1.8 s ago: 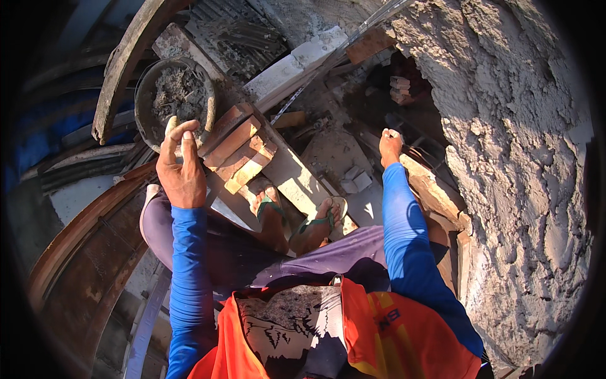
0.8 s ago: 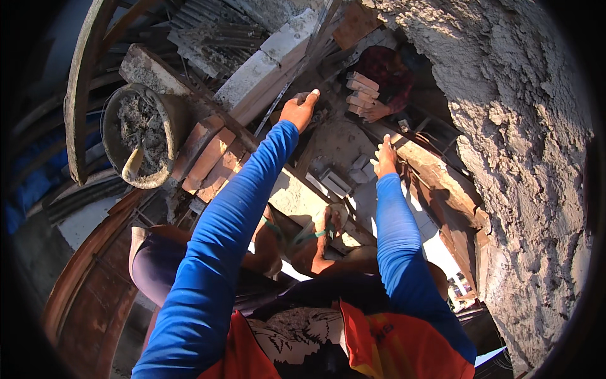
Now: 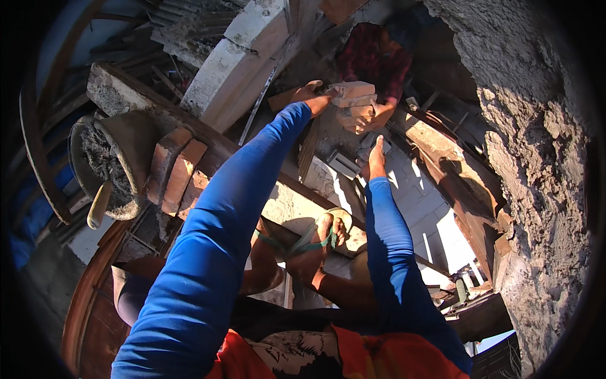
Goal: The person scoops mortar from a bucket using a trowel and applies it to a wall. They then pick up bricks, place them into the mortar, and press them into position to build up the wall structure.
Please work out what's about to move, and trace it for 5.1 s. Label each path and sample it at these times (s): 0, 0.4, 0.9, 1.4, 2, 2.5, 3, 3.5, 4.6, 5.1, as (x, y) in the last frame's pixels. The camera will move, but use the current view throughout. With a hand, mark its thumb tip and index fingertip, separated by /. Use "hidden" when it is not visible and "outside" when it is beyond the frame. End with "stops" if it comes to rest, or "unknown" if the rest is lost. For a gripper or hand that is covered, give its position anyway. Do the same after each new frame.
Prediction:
bunch of clay bricks: (354, 105) (356, 114) (358, 120) (356, 124) (359, 119) (355, 114) (353, 124) (301, 175) (217, 195) (187, 221)
left hand: (337, 88)/(318, 82) (342, 104)/(319, 91) (353, 116)/(331, 91) (350, 118)/(331, 91) (350, 128)/(344, 93) (337, 124)/(332, 95) (334, 156)/(307, 121) (271, 237)/(233, 184) (192, 230)/(167, 196) (192, 230)/(162, 198)
right hand: (380, 133)/(372, 141) (384, 144)/(373, 151) (385, 151)/(376, 158) (386, 150)/(376, 154) (385, 133)/(376, 137) (380, 125)/(381, 136) (386, 129)/(385, 127) (356, 182)/(364, 179) (268, 217)/(273, 211) (280, 197)/(299, 192)

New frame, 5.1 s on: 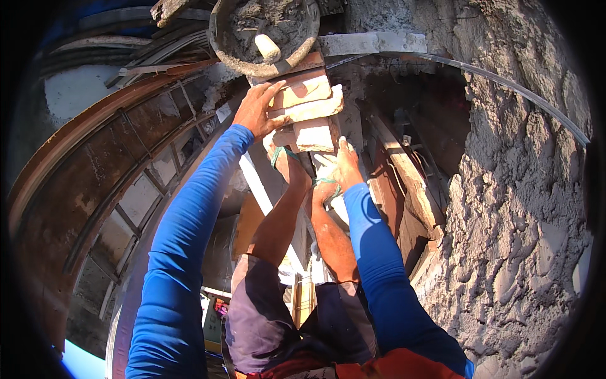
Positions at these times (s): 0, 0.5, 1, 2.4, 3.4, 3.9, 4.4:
pale-handled masonry trowel: (260, 38) (260, 38) (260, 38) (285, 40) (285, 61) (401, 263) hidden
left hand: (286, 117)/(283, 81) (280, 127)/(270, 92) (244, 100)/(234, 88) (233, 76)/(225, 58) (228, 124)/(219, 107) (212, 290)/(194, 252) (212, 328)/(206, 305)
right hand: (341, 137)/(341, 142) (323, 139)/(341, 137) (287, 64)/(305, 43) (307, 68)/(314, 54) (314, 93)/(318, 86) (422, 332)/(419, 295) unknown

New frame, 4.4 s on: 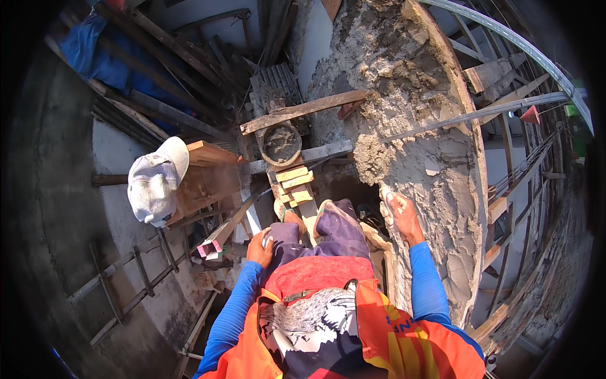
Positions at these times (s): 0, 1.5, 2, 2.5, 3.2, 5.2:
pale-handled masonry trowel: (377, 176) (444, 23) outside outside (451, 29) (408, 65)
left hand: (271, 238)/(269, 229) (251, 197)/(247, 194) (261, 195)/(257, 194) (264, 204)/(261, 203) (276, 221)/(271, 219) (277, 204)/(266, 199)
right hand: (390, 195)/(384, 199) (449, 30)/(440, 31) outside outside (452, 38)/(446, 37) (420, 88)/(410, 89)

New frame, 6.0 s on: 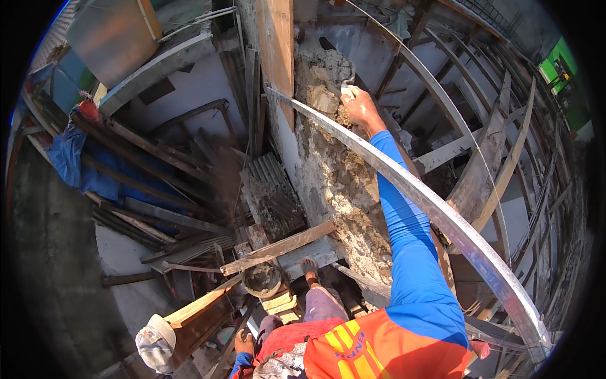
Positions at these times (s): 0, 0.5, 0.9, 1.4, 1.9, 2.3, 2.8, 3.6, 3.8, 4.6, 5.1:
pale-handled masonry trowel: (345, 78) (403, 115) (302, 286) (273, 274) (272, 282) (279, 296) (395, 224) (367, 154) (378, 161) (313, 270) (271, 269)
left hand: (251, 335)/(242, 329) (265, 339)/(258, 334) (269, 355)/(259, 349) (278, 369)/(266, 364) (275, 369)/(263, 364) (269, 359)/(257, 353) (261, 337)/(251, 330) (259, 332)/(249, 327) (261, 336)/(251, 330) (263, 342)/(256, 338) (256, 307)/(252, 305)
right hand: (345, 93)/(347, 90) (392, 148)/(402, 135) (311, 301)/(313, 294) (280, 277)/(281, 274) (277, 284)/(281, 281) (295, 303)/(296, 298) (400, 254)/(393, 244) (375, 169)/(379, 154) (382, 192)/(390, 174) (321, 295)/(325, 282) (276, 281)/(276, 277)

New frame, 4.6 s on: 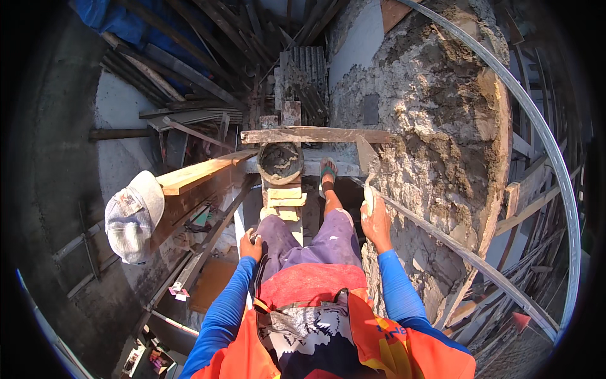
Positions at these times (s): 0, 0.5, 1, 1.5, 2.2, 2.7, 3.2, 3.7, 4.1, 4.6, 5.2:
pale-handled masonry trowel: (368, 171) (293, 154) (283, 173) (301, 183) (519, 131) (505, 150) (508, 122) (518, 78) (521, 142) (333, 186) (297, 167)
left hand: (260, 237)/(252, 229) (260, 191)/(255, 187) (264, 176)/(262, 171) (251, 189)/(246, 183) (243, 202)/(239, 194) (247, 207)/(243, 199) (239, 203)/(235, 194) (243, 207)/(239, 199) (262, 206)/(259, 198) (251, 211)/(247, 205) (262, 169)/(259, 166)
right hand: (366, 203)/(374, 191) (294, 169)/(295, 166) (289, 182)/(292, 177) (312, 201)/(312, 194) (503, 152)/(500, 144) (486, 171)/(502, 161) (502, 144)/(512, 136) (521, 112)/(523, 100) (517, 182)/(523, 163) (341, 211)/(344, 198) (302, 176)/(305, 174)

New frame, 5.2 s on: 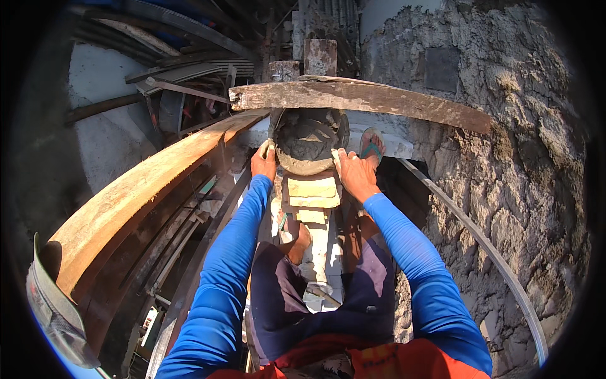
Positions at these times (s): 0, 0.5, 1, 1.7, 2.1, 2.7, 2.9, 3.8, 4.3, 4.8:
pale-handled masonry trowel: (329, 147) (315, 159) (446, 263) hidden (534, 352) outside outside hidden hidden outside
round mortar bucket: (309, 140) (317, 135) (303, 140) (243, 197) (264, 256) outside outside outside outside hidden
left hand: (271, 148)/(267, 141) (280, 141)/(277, 139) (273, 149)/(266, 146) (234, 192)/(226, 187) (238, 237)/(222, 208) outside outside (254, 366)/(246, 357) outside outside
right hand: (336, 164)/(341, 159) (333, 174)/(329, 172) (449, 310)/(437, 285) unknown

